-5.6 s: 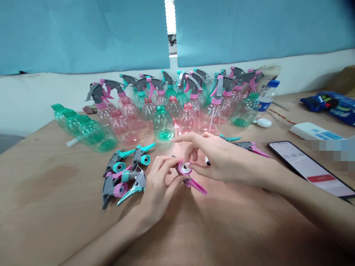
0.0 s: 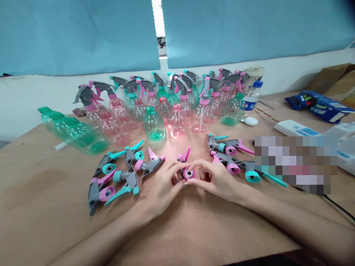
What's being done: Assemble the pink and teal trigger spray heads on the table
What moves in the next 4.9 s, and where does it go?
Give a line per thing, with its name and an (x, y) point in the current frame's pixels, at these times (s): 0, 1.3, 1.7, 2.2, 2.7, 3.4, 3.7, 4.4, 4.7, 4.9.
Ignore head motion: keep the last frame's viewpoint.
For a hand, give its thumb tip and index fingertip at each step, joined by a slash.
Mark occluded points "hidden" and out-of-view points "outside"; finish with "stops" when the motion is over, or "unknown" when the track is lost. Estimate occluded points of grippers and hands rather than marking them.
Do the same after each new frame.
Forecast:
small white gasket disc: hidden (191, 172) (197, 168) (201, 159) (195, 172) (190, 176) (190, 175) hidden hidden hidden
left hand: (187, 179)/(192, 170) (188, 178)/(191, 168) (186, 176)/(189, 167) (185, 173)/(186, 165) (188, 178)/(190, 167) (189, 181)/(194, 169) (189, 180)/(197, 167) (189, 179)/(200, 170) (189, 179)/(200, 168) (189, 179)/(197, 165)
right hand: (189, 184)/(189, 173) (191, 179)/(195, 180) (196, 171)/(193, 163) (201, 159)/(197, 154) (194, 174)/(205, 180) (196, 175)/(199, 174) (198, 177)/(195, 176) (196, 178)/(191, 175) (196, 178)/(191, 175) (196, 177)/(194, 175)

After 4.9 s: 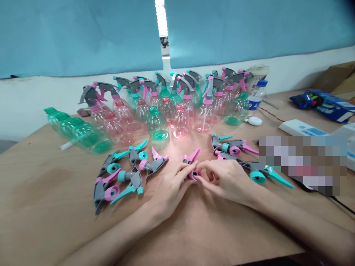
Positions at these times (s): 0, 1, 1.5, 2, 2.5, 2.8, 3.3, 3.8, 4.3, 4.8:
pink and grey trigger spray head: (192, 171) (184, 166) (144, 153) (130, 171) (142, 170) stops
pink and grey trigger spray head: (229, 159) (229, 159) (229, 159) (229, 159) (229, 159) (233, 157) (210, 170) (191, 165) (188, 171) (191, 173)
left hand: (193, 179)/(201, 166) (188, 173)/(189, 165) (147, 149)/(140, 146) (132, 174)/(132, 168) (203, 175)/(206, 169) (237, 171)/(238, 172) (219, 179)/(221, 163) (192, 165)/(193, 154) (189, 170)/(190, 162) (191, 172)/(194, 162)
right hand: (201, 177)/(198, 175) (202, 176)/(198, 176) (199, 179)/(197, 178) (196, 181)/(196, 181) (222, 145)/(219, 152) (235, 129)/(227, 138) (227, 136)/(222, 143) (211, 159)/(209, 157) (197, 187)/(192, 166) (197, 185)/(193, 166)

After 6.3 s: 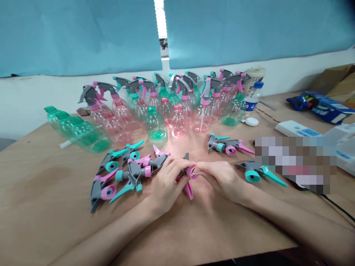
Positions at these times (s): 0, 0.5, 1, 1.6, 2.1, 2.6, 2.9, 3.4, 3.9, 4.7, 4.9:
pink and grey trigger spray head: (189, 175) (187, 173) (182, 167) (182, 167) (189, 175) stops
small white gasket disc: hidden (195, 171) (195, 167) (195, 164) (195, 172) (192, 173) (191, 173) (192, 172) (192, 172) hidden hidden
left hand: (190, 172)/(196, 167) (186, 170)/(188, 163) (185, 167)/(182, 159) (184, 166)/(182, 159) (192, 175)/(193, 166) (190, 175)/(192, 166) (192, 175)/(191, 166) (192, 176)/(192, 166) (191, 175)/(194, 167) (194, 176)/(194, 167) (194, 176)/(194, 167)
right hand: (200, 173)/(192, 172) (202, 170)/(200, 177) (198, 167)/(196, 171) (197, 167)/(195, 165) (201, 176)/(196, 174) (202, 178)/(187, 173) (202, 174)/(185, 166) (202, 176)/(197, 171) stops

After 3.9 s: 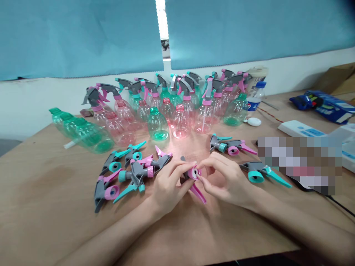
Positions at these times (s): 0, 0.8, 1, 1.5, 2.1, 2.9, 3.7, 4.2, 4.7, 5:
pink and grey trigger spray head: (192, 175) (192, 175) (192, 176) (195, 182) (159, 149) (138, 167) (134, 163) stops
teal and grey trigger spray head: (218, 144) (218, 144) (218, 144) (218, 144) (218, 144) (218, 144) (218, 144) (221, 143) (198, 170) (192, 172)
left hand: (194, 175)/(196, 167) (196, 176)/(196, 167) (196, 177)/(196, 167) (201, 183)/(201, 172) (160, 148)/(155, 139) (153, 176)/(151, 160) (186, 172)/(193, 165) (218, 150)/(227, 143) (200, 179)/(205, 170) (195, 181)/(196, 172)
right hand: (204, 177)/(199, 172) (203, 177)/(199, 172) (201, 179)/(198, 173) (203, 179)/(199, 176) (202, 182)/(200, 166) (197, 180)/(197, 175) (228, 173)/(227, 156) (228, 168)/(228, 143) (224, 159)/(220, 151) (209, 165)/(206, 166)

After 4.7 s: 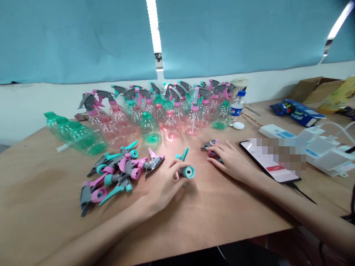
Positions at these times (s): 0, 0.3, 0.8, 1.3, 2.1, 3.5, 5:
teal and grey trigger spray head: (186, 169) (180, 171) (175, 170) (176, 171) (178, 172) (178, 171) (180, 172)
left hand: (187, 177)/(191, 168) (183, 179)/(184, 170) (178, 178)/(179, 169) (180, 177)/(181, 171) (182, 179)/(183, 171) (181, 177)/(184, 172) (185, 180)/(186, 171)
right hand: (210, 159)/(207, 152) (194, 163)/(192, 165) (183, 176)/(180, 171) (182, 178)/(179, 172) (182, 180)/(180, 172) (179, 179)/(187, 182) (183, 180)/(188, 182)

